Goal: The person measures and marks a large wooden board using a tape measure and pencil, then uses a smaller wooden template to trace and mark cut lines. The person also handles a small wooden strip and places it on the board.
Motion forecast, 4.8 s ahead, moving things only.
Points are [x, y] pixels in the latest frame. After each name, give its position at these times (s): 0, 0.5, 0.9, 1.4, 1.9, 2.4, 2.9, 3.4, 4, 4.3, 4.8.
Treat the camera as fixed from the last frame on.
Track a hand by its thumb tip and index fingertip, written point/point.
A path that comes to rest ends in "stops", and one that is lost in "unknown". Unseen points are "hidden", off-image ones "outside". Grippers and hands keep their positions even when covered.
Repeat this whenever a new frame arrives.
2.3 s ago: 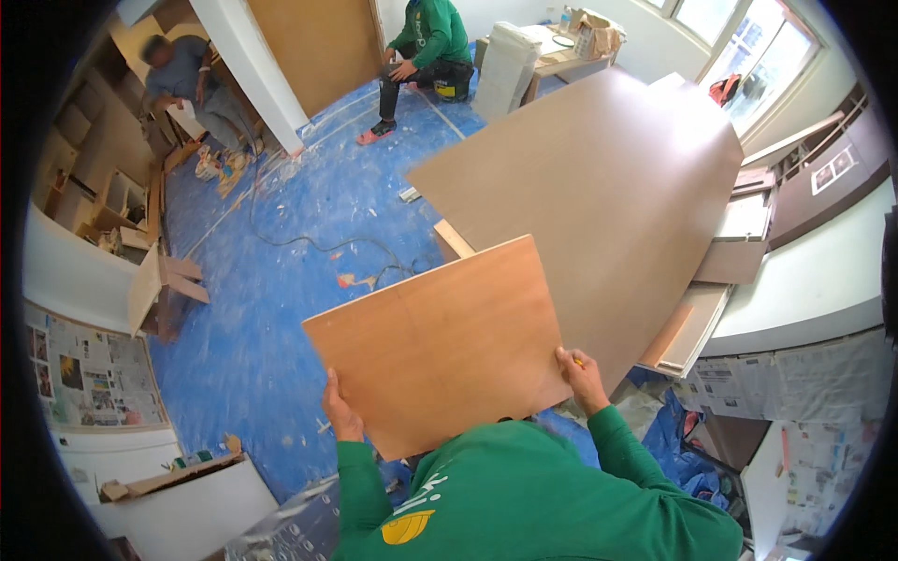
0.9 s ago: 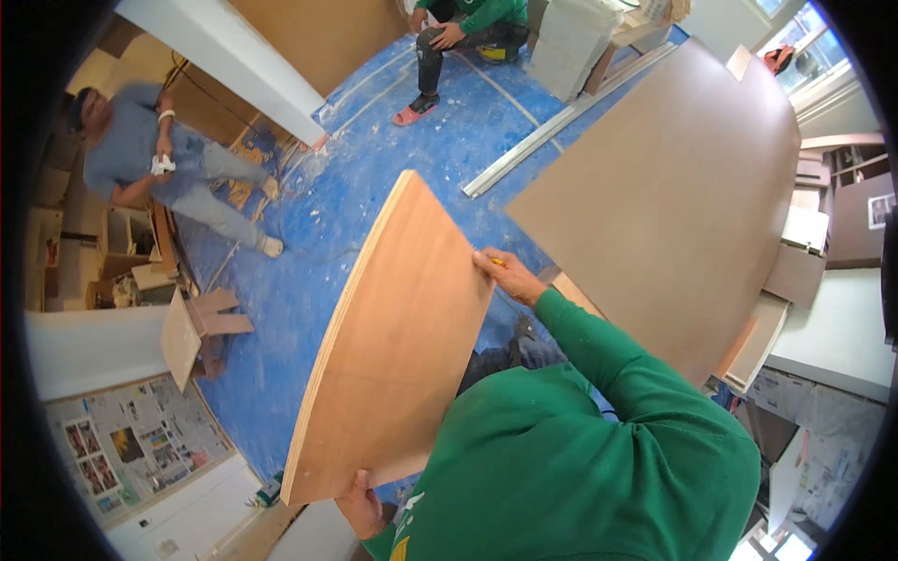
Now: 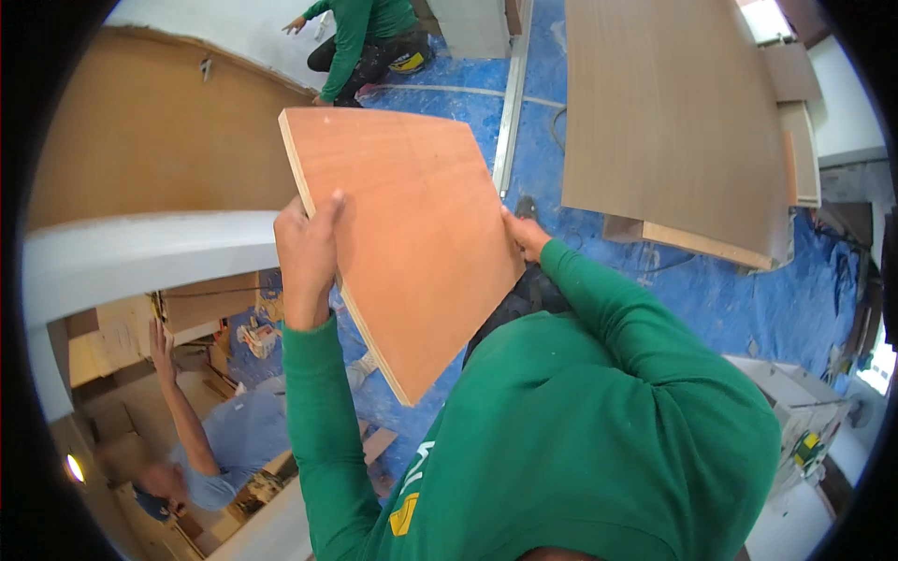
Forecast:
small reddish plywood panel with gray back: [407, 231] [442, 93] [488, 49] outside outside outside [543, 11] [541, 6] outside stops
yellow pencil: hidden hidden hidden [516, 18] [536, 33] [541, 20] [545, 9] outside outside stops
left hand: [336, 195]/[338, 192] [407, 52]/[407, 53] [474, 19]/[471, 21] outside outside [528, 2]/[522, 5] [523, 29]/[521, 22] [526, 38]/[534, 44] [531, 25]/[539, 26] stops
right hand: [500, 208]/[506, 226] [511, 163]/[505, 191] [511, 105]/[495, 112] [502, 5]/[514, 19] [518, 33]/[529, 32] outside/[545, 13] [542, 6]/[547, 13] outside outside outside outside

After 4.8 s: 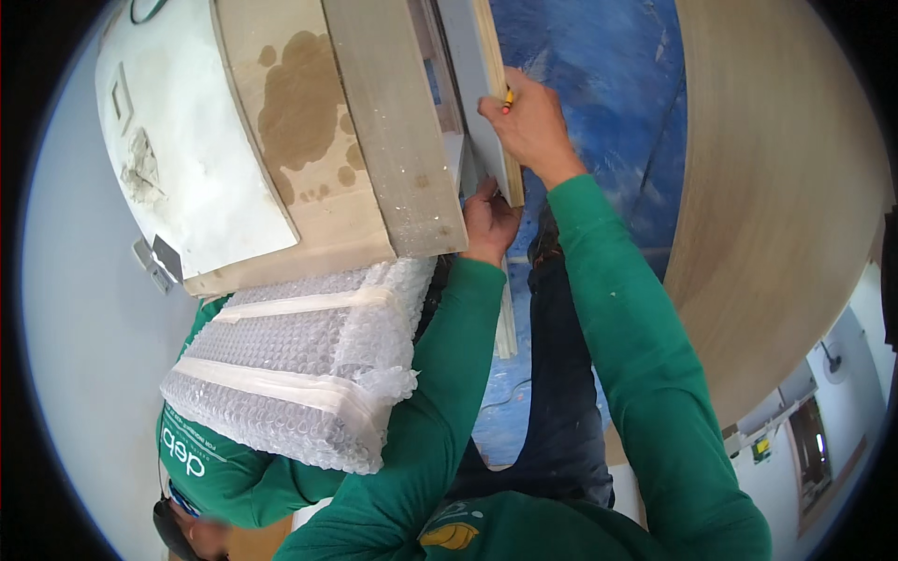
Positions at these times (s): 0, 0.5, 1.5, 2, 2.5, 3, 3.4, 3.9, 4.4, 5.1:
small reddish plywood panel with gray back: [477, 77] [425, 29] [437, 33] [432, 34] [422, 62] [422, 65] [425, 58] [428, 53] [442, 19] [441, 18]
yellow pencil: [509, 98] [474, 110] [470, 112] [464, 110] hidden hidden hidden hidden [471, 103] [468, 105]
left hand: [488, 176]/[502, 166] [442, 197]/[455, 179] [562, 399]/[561, 401] outside [474, 44]/[485, 16] [473, 44]/[480, 16] [472, 44]/[479, 15] [471, 46]/[475, 16] [471, 57]/[475, 24] [476, 57]/[477, 31]
right hand: [489, 100]/[493, 86] [444, 108]/[454, 92] [429, 127]/[450, 96] [420, 123]/[453, 99] [467, 144]/[453, 163] [462, 150]/[461, 180] [463, 140]/[461, 173] [464, 147]/[460, 159] [417, 119]/[449, 107] [429, 127]/[446, 107]

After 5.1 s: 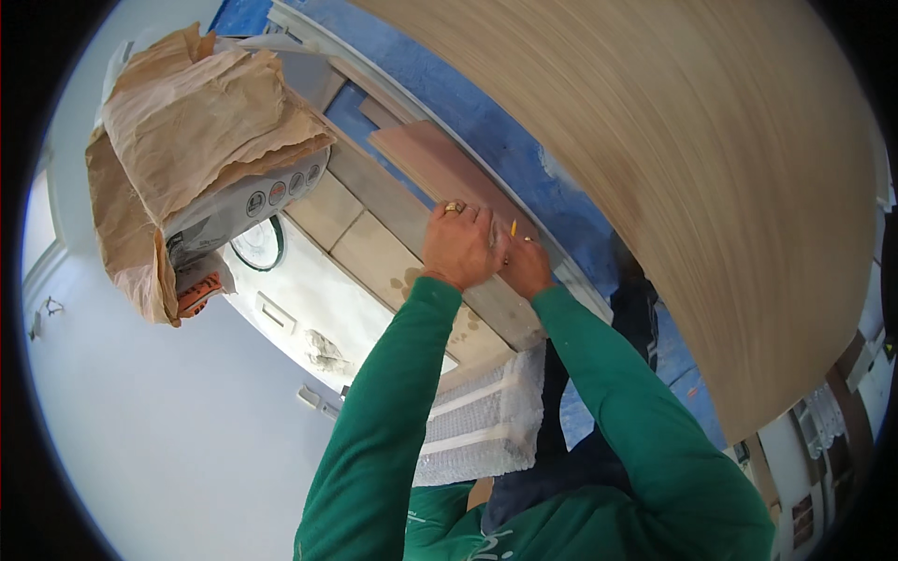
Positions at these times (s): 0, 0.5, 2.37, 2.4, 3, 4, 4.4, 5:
small reddish plywood panel with gray back: [460, 182] [452, 190] [400, 87] [394, 81] [414, 97] [345, 79] [344, 87] [352, 93]
yellow pencil: [512, 233] [515, 242] [458, 112] [455, 107] [480, 126] [378, 100] [373, 107] [392, 122]
left hand: [498, 232]/[488, 212] [504, 256]/[489, 240] [511, 255]/[495, 251] [511, 255]/[495, 251] [509, 252]/[495, 246] [510, 266]/[508, 227] stops
right hand: [497, 260]/[500, 242] [499, 274]/[498, 247] [446, 142]/[442, 120] [440, 132]/[437, 110] [462, 152]/[459, 126] [363, 131]/[370, 118] [360, 134]/[366, 121] [377, 152]/[384, 135]

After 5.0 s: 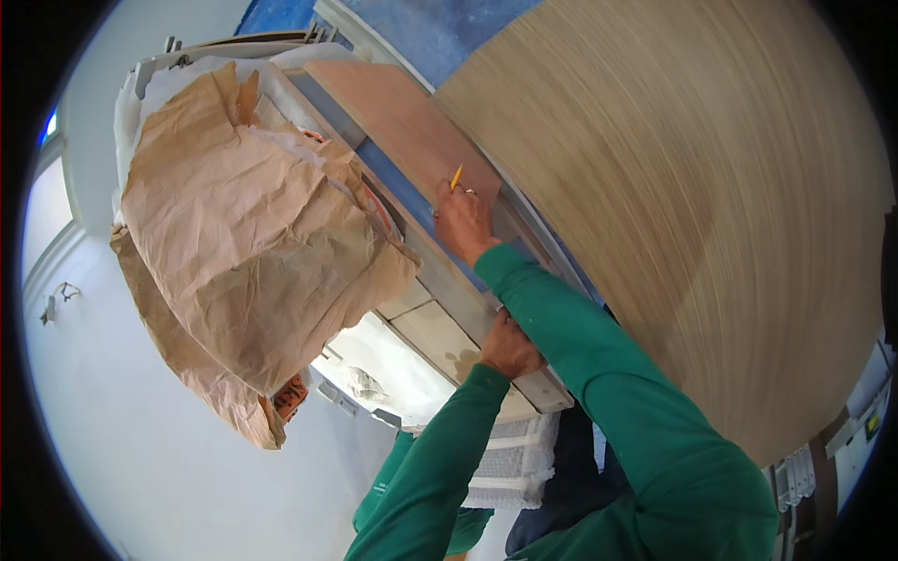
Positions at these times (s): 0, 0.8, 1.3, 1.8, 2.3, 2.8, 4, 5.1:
small reddish plywood panel with gray back: [414, 140] [479, 193] [463, 174] [523, 236] [537, 273] [558, 290] [561, 303] [536, 287]
yellow pencil: [455, 180] [549, 249] [528, 224] [592, 311] [601, 339] [606, 338] [604, 362] [556, 286]
left hand: [552, 346]/[555, 307] [546, 325]/[537, 318] [545, 332]/[543, 316] [544, 328]/[533, 322] [546, 324]/[533, 315] [543, 324]/[540, 296] [541, 318]/[541, 289] [511, 302]/[492, 276]
right hand: [437, 210]/[446, 193] [529, 278]/[537, 265] [509, 261]/[517, 246] [568, 343]/[576, 327] [580, 367]/[589, 356] [580, 367]/[593, 357] [561, 405]/[586, 347] [535, 334]/[549, 319]

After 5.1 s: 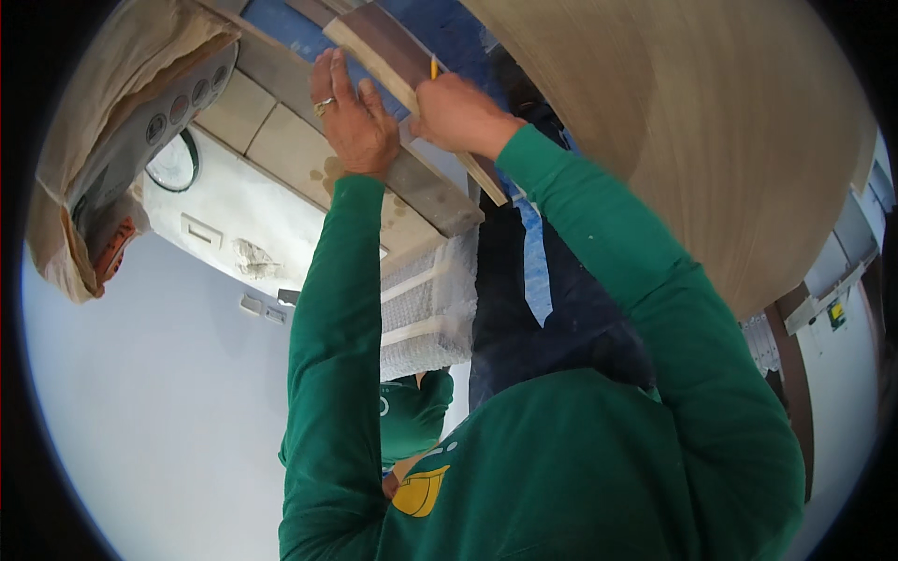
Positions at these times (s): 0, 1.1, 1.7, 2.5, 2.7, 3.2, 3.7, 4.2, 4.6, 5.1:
small reddish plywood panel with gray back: [410, 73] [395, 92] [390, 98] [408, 111] [404, 122] [398, 112] [408, 113] [410, 105] [412, 102] [417, 93]
left hand: [372, 80]/[341, 51] [348, 63]/[288, 41] [324, 20]/[292, 18] [334, 43]/[308, 49] [322, 57]/[314, 52] [321, 50]/[282, 59] [400, 103]/[383, 88] [391, 116]/[379, 111] [393, 115]/[382, 111] [399, 113]/[387, 110]
right hand: [416, 127]/[433, 112] [466, 137]/[472, 153] [457, 140]/[456, 168] [471, 165]/[473, 188] [469, 171]/[473, 192] [466, 169]/[467, 194] [473, 167]/[471, 189] [474, 168]/[480, 201] [476, 164]/[485, 197] [477, 161]/[485, 189]

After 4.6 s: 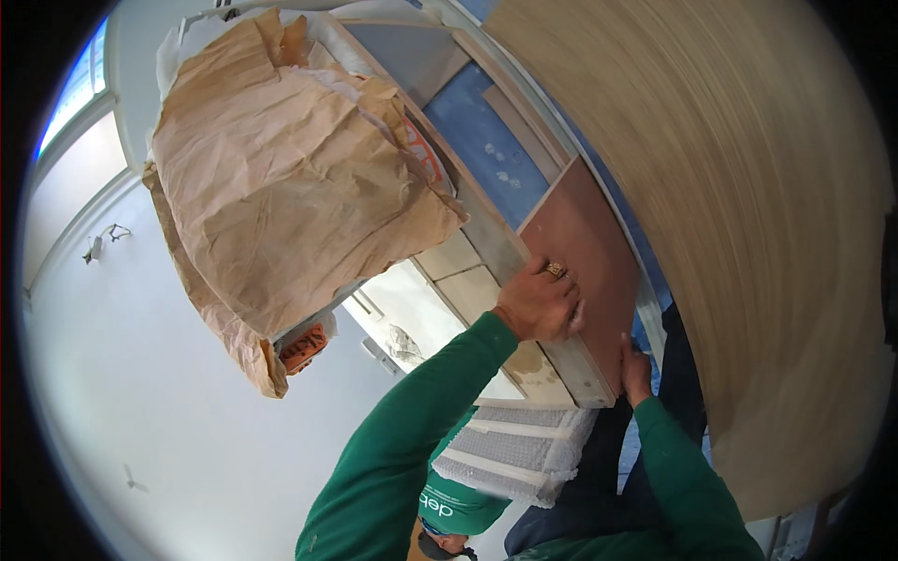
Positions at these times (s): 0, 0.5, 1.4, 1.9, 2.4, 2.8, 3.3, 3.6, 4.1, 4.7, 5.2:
small reddish plywood panel with gray back: [589, 269] [595, 260] [590, 270] [594, 287] [601, 291] [595, 292] [599, 280] [598, 281] [590, 285] [622, 314] [601, 391]
yellow pencil: hidden hidden hidden [650, 392] [652, 419] [657, 420] [668, 414] [666, 412] hidden hidden hidden
left hand: [575, 302]/[567, 294] [580, 301]/[571, 293] [578, 297]/[566, 286] [576, 291]/[563, 282] [575, 283]/[564, 275] [574, 288]/[563, 279] [576, 300]/[566, 290] [571, 297]/[562, 284] [537, 225]/[522, 214] [588, 233]/[569, 219] [530, 356]/[501, 357]
right hand: [624, 335]/[620, 362] [625, 331]/[623, 353] [627, 347]/[627, 363] [616, 392]/[630, 385] [622, 431]/[650, 402] [616, 431]/[651, 403] [630, 429]/[658, 403] [630, 423]/[658, 397] [622, 334]/[611, 340] [652, 359]/[641, 382] [649, 415]/[634, 432]

